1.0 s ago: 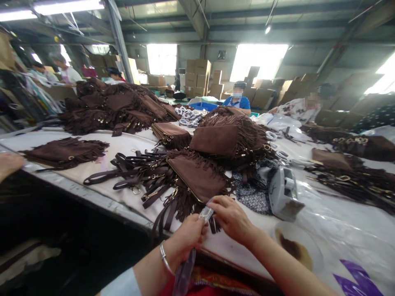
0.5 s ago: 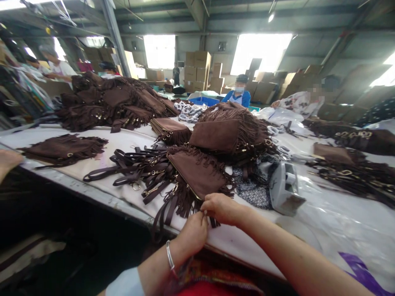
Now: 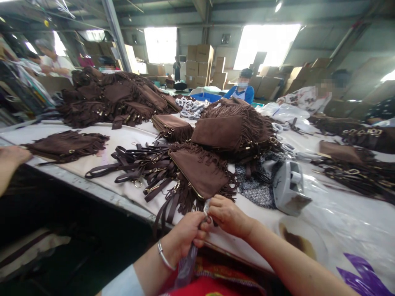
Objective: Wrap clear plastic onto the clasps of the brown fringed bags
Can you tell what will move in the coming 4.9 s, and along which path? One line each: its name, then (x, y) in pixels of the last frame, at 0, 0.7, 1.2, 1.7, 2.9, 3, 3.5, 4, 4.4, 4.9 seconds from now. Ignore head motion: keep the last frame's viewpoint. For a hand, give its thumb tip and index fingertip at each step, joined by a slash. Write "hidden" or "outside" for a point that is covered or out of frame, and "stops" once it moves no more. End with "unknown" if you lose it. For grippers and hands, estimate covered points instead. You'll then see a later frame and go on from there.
long clear plastic sleeve: (193, 247) (208, 207) (209, 206) (207, 209) (195, 217) (195, 217) (198, 217) (194, 240) (194, 243) (206, 218)
left hand: (209, 216)/(209, 222) (212, 211)/(210, 222) (210, 209)/(208, 221) (206, 217)/(205, 226) (196, 227)/(195, 217) (196, 227)/(196, 220) (193, 221)/(196, 228) (201, 224)/(201, 230) (200, 224)/(202, 232) (203, 228)/(205, 235)
right hand: (210, 215)/(213, 221) (316, 182)/(312, 188) (307, 194)/(302, 198) (291, 209)/(291, 216) (198, 219)/(202, 222) (198, 219)/(202, 222) (201, 224)/(203, 230) (205, 228)/(202, 229) (209, 224)/(208, 229) (205, 225)/(209, 230)

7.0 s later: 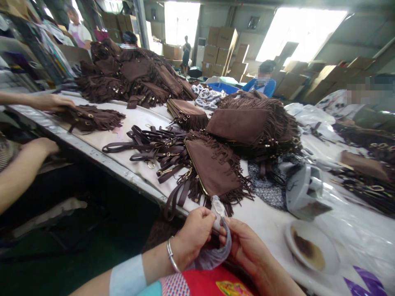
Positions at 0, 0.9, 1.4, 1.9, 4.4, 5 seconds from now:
brown fringed bag: (212, 168) (214, 165) (215, 167) (217, 167) (215, 149) (215, 149)
long clear plastic sleeve: (223, 245) (220, 205) (220, 218) (227, 212) (262, 204) (264, 213)
left hand: (218, 215)/(216, 219) (219, 213)/(220, 220) (224, 214)/(223, 222) unknown
right hand: (223, 219)/(220, 226) (223, 219)/(222, 227) (220, 226)/(216, 224) (227, 224)/(221, 214) (284, 232)/(277, 237) (347, 228)/(340, 230)

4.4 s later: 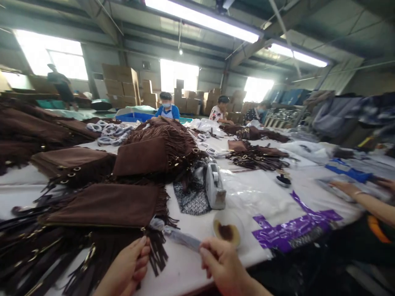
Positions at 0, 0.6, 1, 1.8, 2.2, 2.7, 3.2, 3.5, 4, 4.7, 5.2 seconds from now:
brown fringed bag: (108, 210) (111, 208) (113, 206) (106, 217) (106, 217) (104, 216) (108, 217) stops
long clear plastic sleeve: (179, 237) (180, 248) stops
small clear plastic piece: hidden hidden hidden (146, 253) (156, 248) (161, 274) (157, 273) (149, 264) (136, 269) (130, 257) (128, 256)
right hand: (201, 250)/(200, 260) (243, 197)/(242, 201) (250, 200)/(249, 205) (150, 252)/(152, 253) (155, 243)/(161, 252) (159, 266)/(165, 275) (153, 261)/(159, 272) (143, 247)/(149, 262) (138, 257)/(145, 267) (142, 247)/(133, 245) (133, 249)/(126, 252)

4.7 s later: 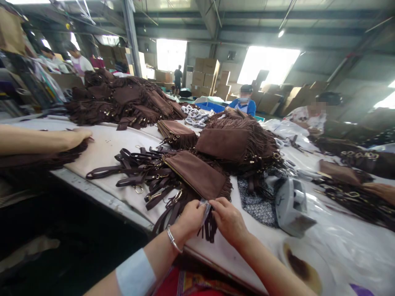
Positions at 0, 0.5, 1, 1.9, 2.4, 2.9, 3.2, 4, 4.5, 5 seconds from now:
small clear plastic piece: (206, 211) (204, 209) (201, 210) (207, 212) (210, 211) (207, 211) (206, 214) (207, 218) (207, 220) (205, 221)
left hand: (207, 206)/(207, 211) (204, 211)/(206, 216) (204, 212)/(202, 220) (212, 211)/(207, 220) (216, 212)/(209, 220) (208, 213)/(207, 223) (205, 215)/(207, 224) (200, 221)/(203, 224) (204, 217)/(205, 228) (204, 219)/(205, 228)
right hand: (215, 210)/(209, 205) (209, 207)/(203, 206) (204, 211)/(206, 216) unknown

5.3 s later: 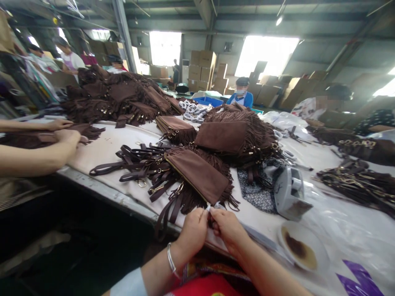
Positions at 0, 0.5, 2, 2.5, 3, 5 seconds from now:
brown fringed bag: (201, 176) (203, 177) (244, 101) (234, 110) stops
brown fringed bag: hidden hidden (227, 173) (210, 173) (215, 177) hidden
left hand: (208, 211)/(208, 223) (209, 208)/(211, 216) (285, 99)/(281, 101) (186, 173)/(185, 173) (207, 179)/(200, 190) unknown
right hand: (209, 209)/(212, 221) (210, 202)/(205, 202) unknown

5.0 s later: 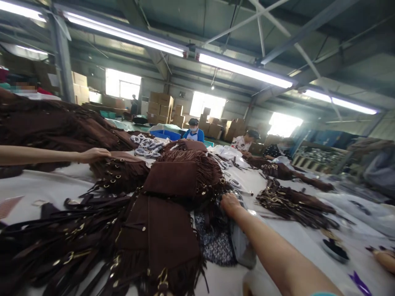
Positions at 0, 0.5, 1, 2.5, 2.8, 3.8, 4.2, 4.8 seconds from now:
brown fringed bag: hidden hidden (160, 246) (162, 247) (161, 248) (172, 255) (170, 250) (168, 253)
clear plastic sleeve: hidden hidden (220, 212) outside outside outside outside outside
right hand: (220, 207)/(222, 204) (230, 205)/(229, 206) (229, 222)/(227, 224) outside outside outside outside outside

